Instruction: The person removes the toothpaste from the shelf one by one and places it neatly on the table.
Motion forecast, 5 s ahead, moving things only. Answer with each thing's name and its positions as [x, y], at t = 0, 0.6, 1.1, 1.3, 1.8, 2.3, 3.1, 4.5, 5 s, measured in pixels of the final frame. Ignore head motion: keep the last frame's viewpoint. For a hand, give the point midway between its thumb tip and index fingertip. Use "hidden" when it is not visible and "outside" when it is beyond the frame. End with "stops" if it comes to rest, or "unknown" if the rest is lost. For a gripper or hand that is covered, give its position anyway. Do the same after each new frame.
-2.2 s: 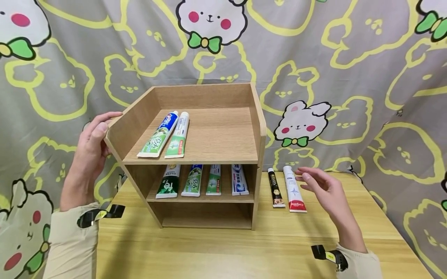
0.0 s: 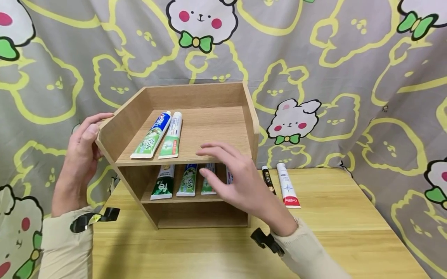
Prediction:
white and light green toothpaste tube: [172, 136] [172, 136] [172, 136] [172, 135] [169, 136] [177, 133] [186, 135] [186, 131] [195, 134]
right hand: [199, 164] [179, 143] [165, 138] [162, 137] [163, 140] [169, 135] [185, 135] [190, 138] [196, 148]

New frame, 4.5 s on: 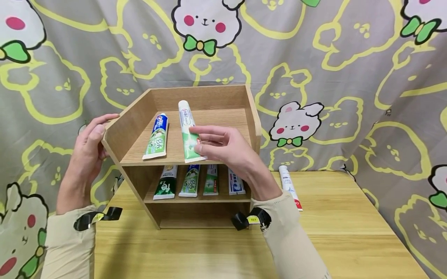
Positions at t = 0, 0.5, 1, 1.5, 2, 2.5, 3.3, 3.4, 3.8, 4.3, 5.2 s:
white and light green toothpaste tube: [189, 133] [198, 135] [205, 142] [217, 150] [233, 155] [250, 152] [277, 152] [281, 152] [294, 156] [303, 160] [307, 165]
right hand: [193, 139] [199, 149] [207, 160] [221, 174] [237, 180] [256, 178] [284, 179] [288, 179] [299, 180] [308, 180] [312, 177]

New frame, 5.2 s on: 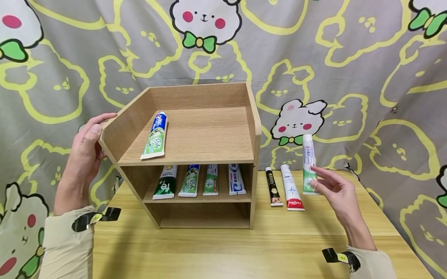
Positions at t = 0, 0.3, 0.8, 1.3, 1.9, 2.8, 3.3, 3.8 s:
white and light green toothpaste tube: [309, 164] [309, 169] [310, 178] [307, 185] [307, 188] stops
right hand: [314, 177] [315, 179] [316, 185] [313, 192] [313, 194] [316, 191] [313, 180] [304, 175]

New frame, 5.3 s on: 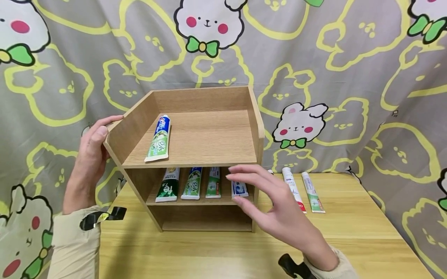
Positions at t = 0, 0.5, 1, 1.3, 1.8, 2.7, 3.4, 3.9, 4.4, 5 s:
blue and green Crest toothpaste tube: [159, 139] [159, 139] [159, 139] [159, 139] [158, 138] [161, 137] [170, 134] [182, 133] [199, 137] [215, 147]
right hand: [231, 190] [189, 164] [164, 144] [156, 139] [144, 139] [152, 138] [163, 139] [175, 142] [194, 148] [211, 168]

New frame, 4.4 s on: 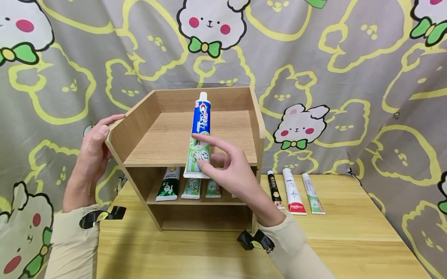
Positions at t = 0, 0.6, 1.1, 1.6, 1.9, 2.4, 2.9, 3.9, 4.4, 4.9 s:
blue and green Crest toothpaste tube: [200, 136] [214, 147] [238, 154] [268, 157] [289, 160] [308, 157] [327, 158] [331, 183] [331, 191] [332, 192]
right hand: [195, 148] [212, 168] [241, 178] [275, 183] [294, 183] [318, 178] [335, 173] [338, 189] [339, 196] [341, 198]

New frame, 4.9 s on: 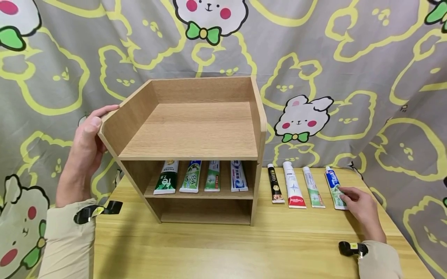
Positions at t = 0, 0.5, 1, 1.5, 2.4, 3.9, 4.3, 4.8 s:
right hand: [343, 193] [346, 185] [341, 176] [330, 175] [271, 195] [227, 180] [225, 185] [226, 188]

